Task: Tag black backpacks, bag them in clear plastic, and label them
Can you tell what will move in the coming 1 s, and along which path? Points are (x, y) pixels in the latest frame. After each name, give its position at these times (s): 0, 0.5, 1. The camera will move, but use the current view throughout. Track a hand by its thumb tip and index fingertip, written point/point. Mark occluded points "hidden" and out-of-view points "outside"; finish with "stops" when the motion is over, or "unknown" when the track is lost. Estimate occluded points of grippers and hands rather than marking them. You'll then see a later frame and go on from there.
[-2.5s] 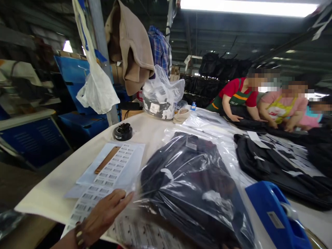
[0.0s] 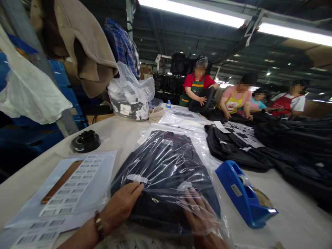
left hand: (133, 193)/(145, 186) (139, 200)/(151, 191) (141, 207)/(153, 196)
right hand: (191, 212)/(180, 200) (190, 217)/(188, 201) outside

